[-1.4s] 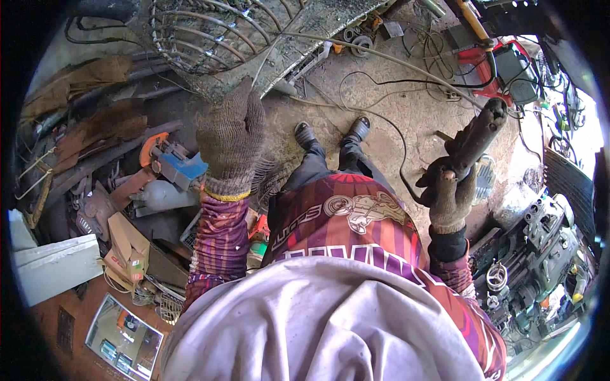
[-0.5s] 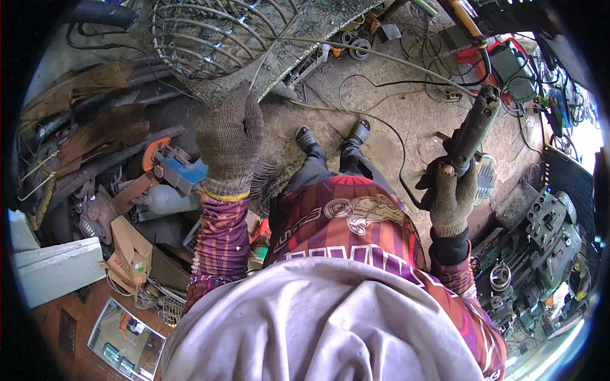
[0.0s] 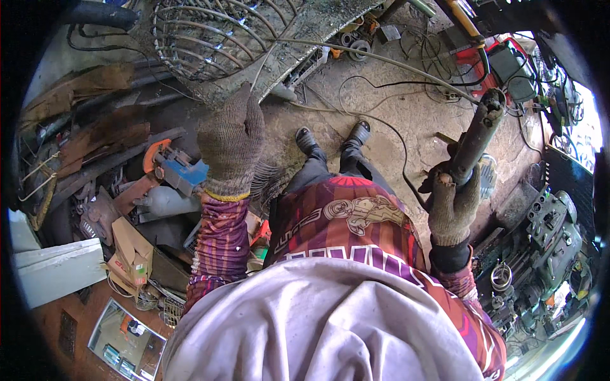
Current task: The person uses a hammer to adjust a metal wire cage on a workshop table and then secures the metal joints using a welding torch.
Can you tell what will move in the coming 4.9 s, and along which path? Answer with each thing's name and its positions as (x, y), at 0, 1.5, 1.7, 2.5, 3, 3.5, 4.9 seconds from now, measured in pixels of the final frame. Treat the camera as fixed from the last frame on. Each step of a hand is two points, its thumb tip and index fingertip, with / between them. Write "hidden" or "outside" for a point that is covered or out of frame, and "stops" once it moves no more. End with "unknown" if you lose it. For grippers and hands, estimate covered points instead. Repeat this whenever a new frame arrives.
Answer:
welding electrode holder with electrode: (477, 136) (518, 90) (550, 83) (521, 87) (526, 92) (540, 100) (511, 149)
right hand: (440, 170)/(452, 146) (498, 133)/(523, 118) (520, 129)/(535, 120) (499, 137)/(518, 124) (499, 140)/(519, 125) (506, 139)/(516, 128) (483, 168)/(487, 148)

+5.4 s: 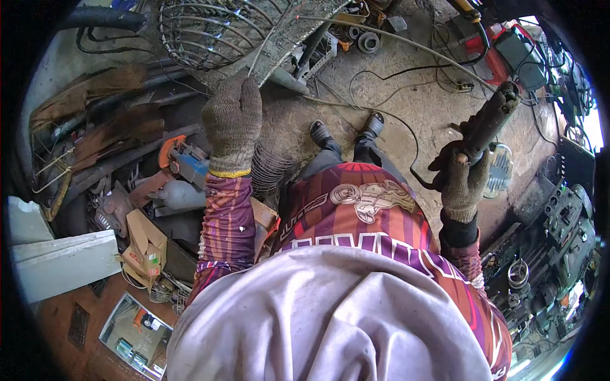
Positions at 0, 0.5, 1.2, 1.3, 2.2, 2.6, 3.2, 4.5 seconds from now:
welding electrode holder with electrode: (488, 122) (472, 113) (467, 108) (467, 107) (476, 110) (466, 111) (465, 105) (458, 104)
left hand: (251, 82)/(245, 76) (250, 82)/(245, 77) (249, 85)/(244, 76) (248, 86)/(244, 77) (247, 84)/(243, 74) (248, 84)/(242, 76) (249, 74)/(243, 67) (241, 63)/(230, 64)
right hand: (459, 151)/(464, 125) (444, 148)/(451, 119) (438, 141)/(445, 115) (436, 140)/(445, 115) (447, 144)/(450, 117) (439, 145)/(443, 119) (440, 137)/(442, 113) (433, 138)/(436, 115)

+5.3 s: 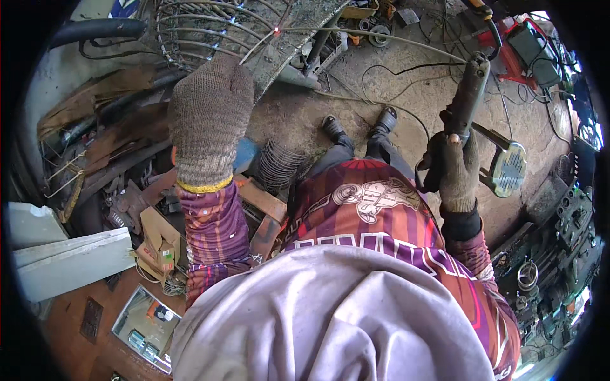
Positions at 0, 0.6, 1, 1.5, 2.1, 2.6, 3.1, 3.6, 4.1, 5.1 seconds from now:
welding electrode holder with electrode: (466, 98) (471, 101) (469, 107) (465, 95) (460, 122) (468, 93) (501, 142) (490, 142) (489, 141) (476, 126)
left hand: (242, 67)/(233, 65) (242, 66)/(236, 62) (240, 65)/(231, 62) (236, 69)/(230, 72) (236, 69)/(230, 74) (235, 71)/(227, 70) (236, 70)/(229, 74) (239, 73)/(232, 77) (240, 71)/(233, 76) (246, 72)/(238, 79)
right hand: (451, 133)/(443, 116) (448, 143)/(449, 119) (448, 143)/(447, 120) (456, 128)/(444, 113) (434, 153)/(446, 129) (455, 131)/(445, 114) (454, 167)/(471, 139) (453, 169)/(465, 137) (454, 170)/(463, 138) (442, 158)/(452, 129)

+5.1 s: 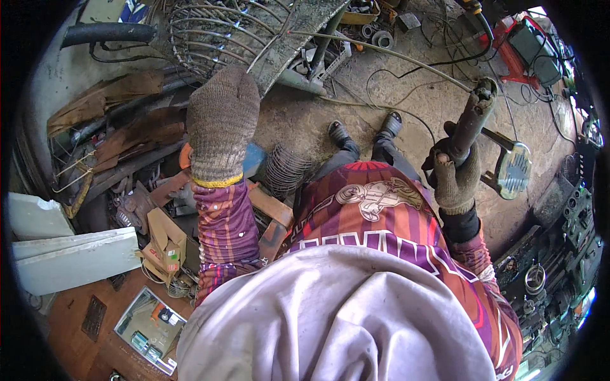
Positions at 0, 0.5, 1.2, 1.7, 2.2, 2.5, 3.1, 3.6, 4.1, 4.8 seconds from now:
welding electrode holder with electrode: (472, 120) (464, 112) (462, 109) (475, 111) (464, 114) (460, 112) (458, 111) (481, 121) (469, 114) (458, 109)
right hand: (439, 153)/(449, 126) (432, 149)/(445, 120) (429, 146)/(442, 118) (446, 146)/(445, 116) (435, 149)/(441, 122) (432, 147)/(439, 122) (432, 144)/(438, 119) (451, 151)/(453, 123) (438, 148)/(443, 123) (429, 145)/(438, 119)

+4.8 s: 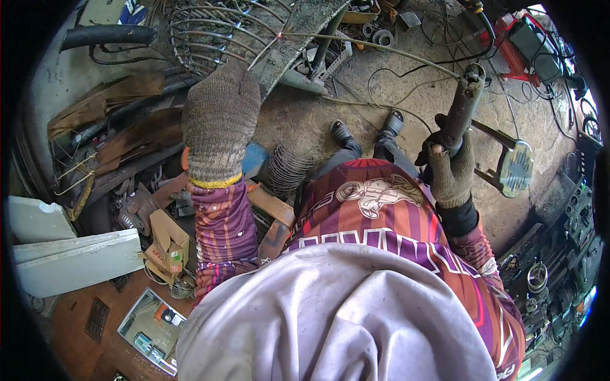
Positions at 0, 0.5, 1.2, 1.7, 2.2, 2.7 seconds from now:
welding electrode holder with electrode: (461, 109) (464, 109) (467, 110) (462, 109) (459, 106) (481, 119)
right hand: (433, 145)/(441, 119) (434, 145)/(438, 116) (440, 142)/(444, 116) (436, 144)/(441, 118) (432, 143)/(438, 117) (451, 150)/(454, 121)

